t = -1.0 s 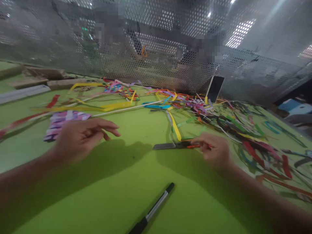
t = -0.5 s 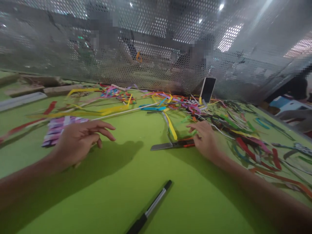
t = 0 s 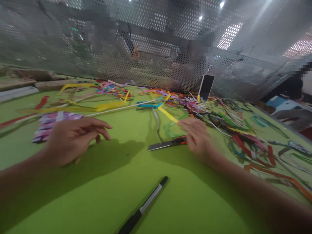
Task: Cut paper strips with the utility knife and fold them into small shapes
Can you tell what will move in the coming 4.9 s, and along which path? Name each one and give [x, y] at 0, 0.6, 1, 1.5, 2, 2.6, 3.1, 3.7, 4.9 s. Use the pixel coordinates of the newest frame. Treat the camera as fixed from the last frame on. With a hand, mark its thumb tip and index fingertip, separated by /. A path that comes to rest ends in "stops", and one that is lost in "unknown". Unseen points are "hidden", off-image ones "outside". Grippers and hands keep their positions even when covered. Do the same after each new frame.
utility knife with black and orange handle: [171, 143] [171, 143] [171, 143] [171, 143] [171, 143] [171, 143] [174, 141] hidden [142, 134]
yellow paper strip: [169, 116] [148, 136] [150, 135] [154, 142] [148, 151] [141, 136] [134, 135] [127, 135] [131, 137]
left hand: [99, 130]/[109, 129] [134, 130]/[143, 122] [138, 135]/[139, 131] [137, 135]/[141, 134] [143, 144]/[140, 139] [139, 135]/[138, 124] [129, 132]/[135, 124] [122, 128]/[133, 124] [123, 128]/[130, 122]
right hand: [186, 131]/[174, 124] [195, 133]/[184, 130] [201, 128]/[188, 124] [191, 127]/[180, 119] [183, 136]/[169, 134] [190, 128]/[182, 124] [179, 143]/[177, 135] unknown

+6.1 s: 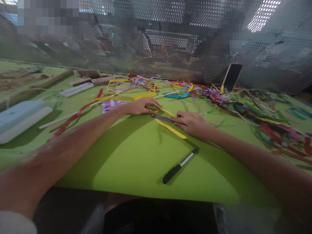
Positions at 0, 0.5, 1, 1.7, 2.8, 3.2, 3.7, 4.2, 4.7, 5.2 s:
utility knife with black and orange handle: [170, 120] [170, 120] [170, 121] [170, 119] [169, 120] [169, 120] [169, 120] [170, 121] [166, 120] [177, 123]
yellow paper strip: [160, 122] [160, 122] [160, 123] [159, 122] [158, 122] [158, 122] [158, 122] [158, 123] [163, 125] [165, 127]
right hand: [174, 122]/[168, 118] [174, 122]/[170, 120] [175, 122]/[170, 120] [176, 121]/[169, 119] [177, 122]/[169, 119] [178, 122]/[169, 119] [177, 122]/[170, 119] [177, 122]/[172, 121] [173, 121]/[169, 116] [187, 124]/[176, 120]

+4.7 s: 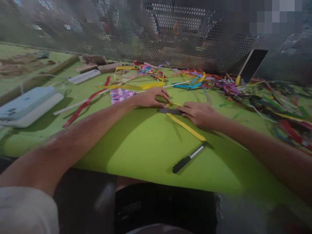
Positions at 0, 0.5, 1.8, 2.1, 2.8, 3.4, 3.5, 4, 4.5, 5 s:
utility knife with black and orange handle: [175, 112] [187, 115] [185, 115] [185, 115] [185, 117] [187, 115] [187, 116] [193, 107] [185, 117] [184, 117]
yellow paper strip: [171, 116] [175, 119] [178, 120] [178, 120] [178, 120] [177, 119] [177, 120] [175, 118] [179, 122] [184, 123]
left hand: [167, 107]/[170, 103] [171, 105]/[171, 106] [158, 109]/[173, 114] [160, 108]/[173, 115] [160, 109]/[171, 114] [162, 109]/[170, 115] [161, 108]/[171, 114] [162, 108]/[171, 113] [160, 108]/[172, 112] [187, 126]/[177, 116]
right hand: [183, 113]/[178, 108] [197, 117]/[186, 112] [199, 114]/[186, 111] [201, 114]/[185, 111] [202, 116]/[185, 114] [200, 116]/[186, 109] [200, 117]/[186, 109] [207, 112]/[193, 105] [198, 117]/[184, 112] [198, 117]/[185, 114]

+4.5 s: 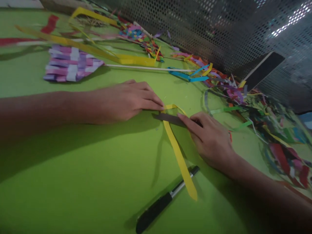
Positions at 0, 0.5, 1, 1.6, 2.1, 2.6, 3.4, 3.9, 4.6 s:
yellow paper strip: [167, 127] [174, 130] [167, 126] stops
left hand: [144, 101]/[161, 109] [177, 136]/[167, 116] [178, 132]/[172, 111] [169, 135]/[170, 112] [170, 135]/[171, 109] [170, 136]/[170, 108] [169, 136]/[170, 109] [170, 134]/[172, 108] [168, 134]/[172, 108]
right hand: [194, 126]/[178, 115] [194, 126]/[178, 117] [197, 127]/[181, 116] [198, 130]/[181, 120] [199, 129]/[181, 122] [198, 130]/[182, 122] [200, 132]/[182, 121] stops

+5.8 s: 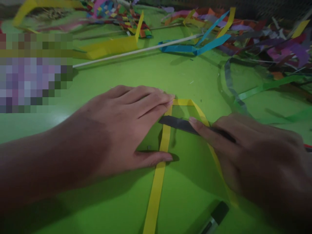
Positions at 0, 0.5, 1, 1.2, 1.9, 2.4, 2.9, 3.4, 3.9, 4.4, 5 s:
utility knife with black and orange handle: [186, 125] [186, 124] [185, 122] [185, 123] [185, 125] [184, 125] [182, 125] [178, 128] [181, 124] [181, 125] [181, 134]
yellow paper strip: [166, 133] [165, 133] [166, 131] [165, 131] [165, 133] [165, 133] [163, 133] [163, 138] [165, 134] [163, 134] [162, 140]
left hand: [170, 153]/[172, 104] [170, 155]/[177, 106] [172, 156]/[175, 105] [175, 158]/[177, 105] [171, 157]/[179, 104] [173, 160]/[176, 104] [171, 160]/[174, 105] [174, 161]/[171, 102] [176, 163]/[173, 104] [173, 159]/[173, 103] [173, 162]/[175, 103]
right hand: [221, 138]/[189, 124] [221, 135]/[190, 121] [217, 135]/[190, 119] [220, 136]/[191, 120] [220, 138]/[192, 124] [214, 137]/[192, 126] [216, 140]/[189, 121] [220, 140]/[185, 121] [224, 139]/[189, 121] [221, 141]/[189, 123] [225, 149]/[188, 130]

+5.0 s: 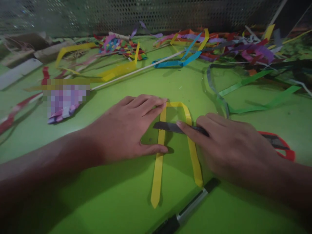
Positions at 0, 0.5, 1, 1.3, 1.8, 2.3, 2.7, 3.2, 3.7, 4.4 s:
utility knife with black and orange handle: [175, 128] [177, 120] [178, 122] [178, 125] [176, 123] [177, 121] [177, 122] [176, 126] [179, 122] [179, 124]
right hand: [210, 135]/[181, 124] [208, 127]/[183, 118] [210, 131]/[184, 121] [207, 135]/[184, 124] [212, 130]/[182, 119] [209, 127]/[183, 118] [205, 128]/[181, 120] [208, 132]/[180, 124] [207, 129]/[183, 120] [211, 131]/[185, 120]

